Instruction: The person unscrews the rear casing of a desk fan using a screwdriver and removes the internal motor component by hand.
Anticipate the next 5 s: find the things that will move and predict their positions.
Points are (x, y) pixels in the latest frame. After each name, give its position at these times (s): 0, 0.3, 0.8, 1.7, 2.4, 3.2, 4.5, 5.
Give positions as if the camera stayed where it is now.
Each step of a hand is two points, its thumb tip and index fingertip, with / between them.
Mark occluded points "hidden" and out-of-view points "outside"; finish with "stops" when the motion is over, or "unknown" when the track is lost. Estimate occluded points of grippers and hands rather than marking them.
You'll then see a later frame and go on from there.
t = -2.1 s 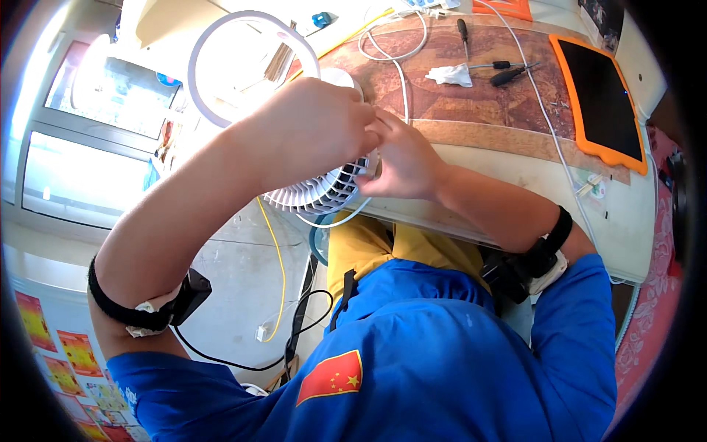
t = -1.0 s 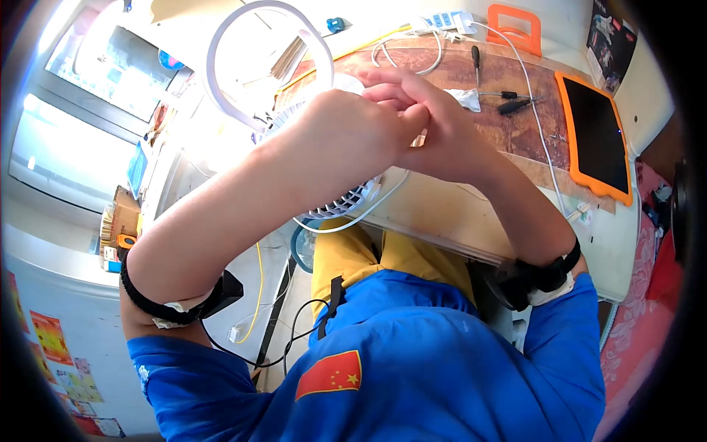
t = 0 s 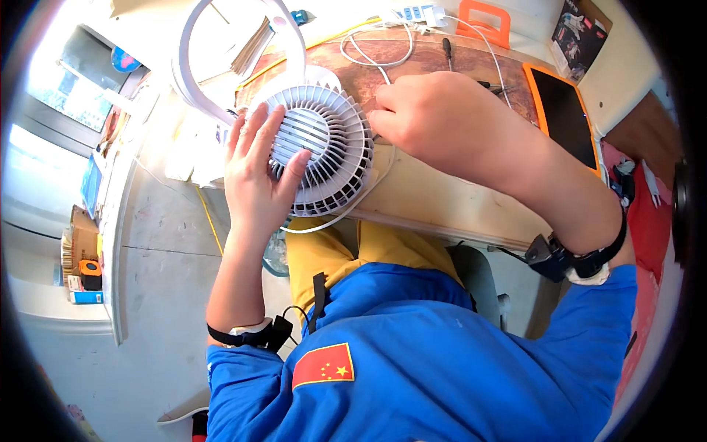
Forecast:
large black-handled screwdriver: (388, 117) (391, 118) (395, 119) (392, 113) (370, 119) (339, 129) (341, 124) (357, 114)
left hand: (306, 151)/(279, 111) (313, 151)/(287, 109) (317, 150)/(289, 110) (320, 155)/(288, 113) (313, 162)/(283, 117) (288, 165)/(260, 124) (290, 165)/(263, 125) (294, 162)/(269, 121)
right hand: (401, 125)/(397, 120) (401, 128)/(399, 125) (406, 114)/(418, 105) (395, 130)/(409, 111) (389, 130)/(392, 125) (357, 141)/(344, 138) (361, 138)/(342, 126) (350, 130)/(373, 113)

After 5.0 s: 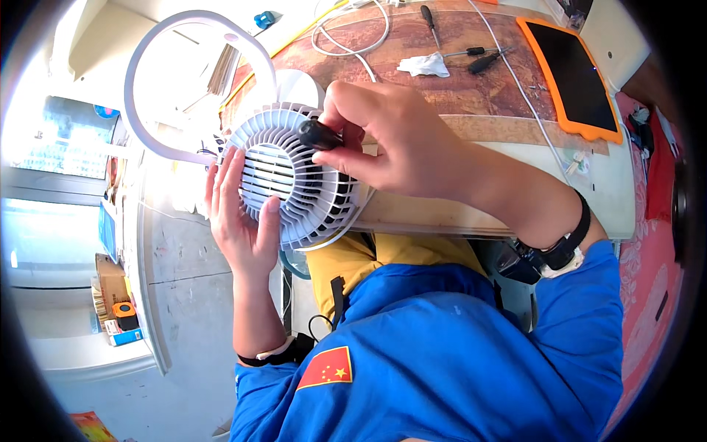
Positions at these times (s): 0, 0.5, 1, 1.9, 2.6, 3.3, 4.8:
white desk fan with ring light: (293, 172) (293, 174) (291, 173) (292, 171) (295, 173) (293, 174) (288, 187)
large black-handled screwdriver: (321, 136) (326, 124) (301, 137) (308, 137) (324, 140) (327, 137) (435, 97)
left hand: (275, 193)/(240, 156) (276, 193)/(240, 156) (272, 196)/(236, 160) (273, 196)/(235, 160) (277, 191)/(241, 155) (278, 194)/(242, 158) (258, 218)/(232, 172)
right hand: (319, 154)/(339, 131) (316, 147)/(281, 121) (312, 165)/(285, 159) (319, 156)/(294, 154) (328, 160)/(327, 130) (337, 158)/(313, 159) (434, 111)/(424, 95)

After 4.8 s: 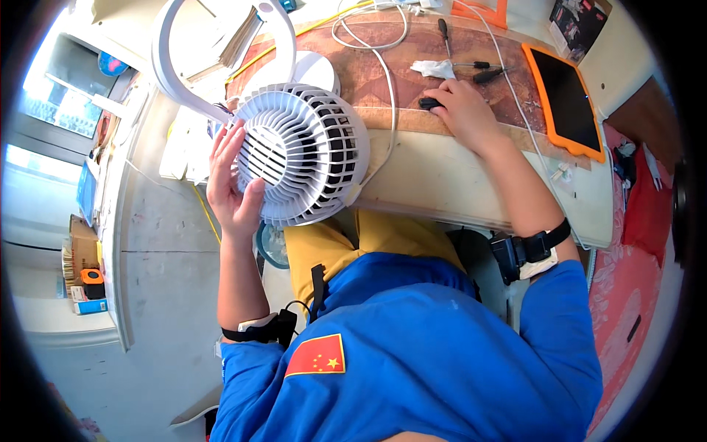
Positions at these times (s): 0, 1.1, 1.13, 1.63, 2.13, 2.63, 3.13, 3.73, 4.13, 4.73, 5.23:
white desk fan with ring light: (298, 152) (299, 152) (299, 152) (297, 148) (302, 129) (310, 132) (311, 133) (307, 133) (319, 115) stops
large black-handled screwdriver: (435, 103) (450, 105) stops
left hand: (265, 176)/(244, 130) (258, 180)/(235, 133) (256, 180)/(231, 132) (222, 175)/(249, 143) (246, 162)/(270, 129) (253, 163)/(277, 130) (246, 167)/(271, 135) (232, 190)/(256, 141) (317, 185)/(248, 131) (334, 180)/(251, 131) (342, 170)/(255, 132)
right hand: (437, 111)/(429, 96) (354, 160)/(357, 118) (354, 160)/(357, 119) (340, 174)/(352, 93) (341, 160)/(328, 60) (357, 168)/(327, 61) (365, 147)/(342, 55) (381, 107)/(349, 60) (381, 73)/(359, 58) (371, 53)/(353, 66) (352, 77)/(354, 34)

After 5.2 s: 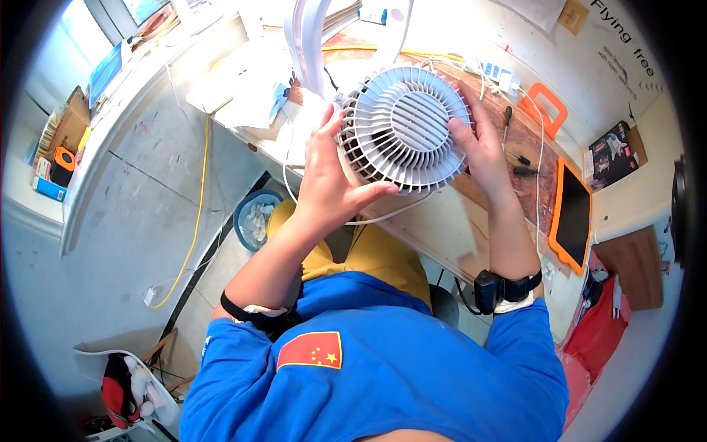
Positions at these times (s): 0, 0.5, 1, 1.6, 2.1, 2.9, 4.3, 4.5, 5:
white desk fan with ring light: (402, 130) (402, 134) (398, 135) (412, 107) (413, 123) (422, 126) (403, 132) stops
left hand: (394, 190)/(336, 113) (378, 203)/(333, 116) (371, 198)/(332, 125) (399, 156)/(334, 62) (402, 192)/(364, 106) (404, 188)/(366, 97) (333, 215)/(334, 198) (386, 248)/(404, 241) (478, 238)/(477, 234)
right hand: (448, 121)/(458, 86) (466, 174)/(450, 110) (454, 188)/(443, 118) (490, 174)/(462, 111) (477, 154)/(441, 128) (461, 147)/(438, 123) (505, 181)/(506, 176) (504, 195)/(503, 189) (488, 162)/(490, 157)

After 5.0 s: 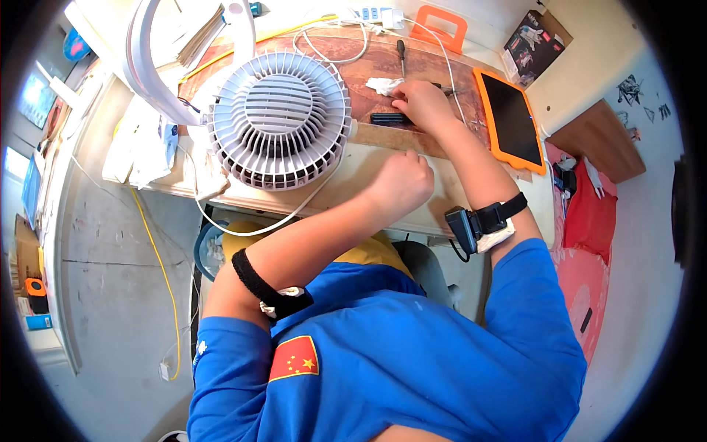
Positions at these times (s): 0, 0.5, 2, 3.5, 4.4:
crumpled white tissue: (384, 85) (398, 78) (246, 207) (260, 212) (232, 196)
left hand: (415, 182)/(412, 179) (387, 210)/(390, 200) (249, 201)/(229, 203) (264, 194)/(265, 183) (233, 177)/(231, 170)
right hand: (396, 104)/(397, 98) (417, 74)/(421, 74) (279, 162)/(269, 153) (287, 178)/(283, 169) (260, 194)/(256, 172)

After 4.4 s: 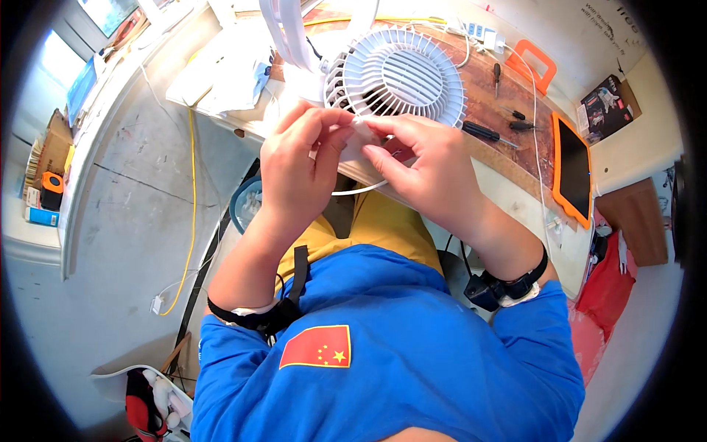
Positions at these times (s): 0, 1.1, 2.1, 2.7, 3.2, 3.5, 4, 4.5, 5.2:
crumpled white tissue: (356, 141) (367, 103) (364, 105) (367, 106) (374, 102) (362, 107) (362, 108) (364, 107) (368, 103)
left hand: (345, 128)/(346, 120) (356, 93)/(360, 88) (350, 93)/(354, 88) (356, 100)/(357, 95) (362, 96)/(365, 90) (346, 103)/(352, 96) (350, 98)/(357, 93) (351, 99)/(355, 93) (360, 91)/(357, 89)
right hand: (370, 152)/(371, 131) (417, 79)/(422, 46) (416, 79)/(420, 49) (413, 81)/(420, 50) (414, 80)/(420, 50) (412, 82)/(420, 50) stops

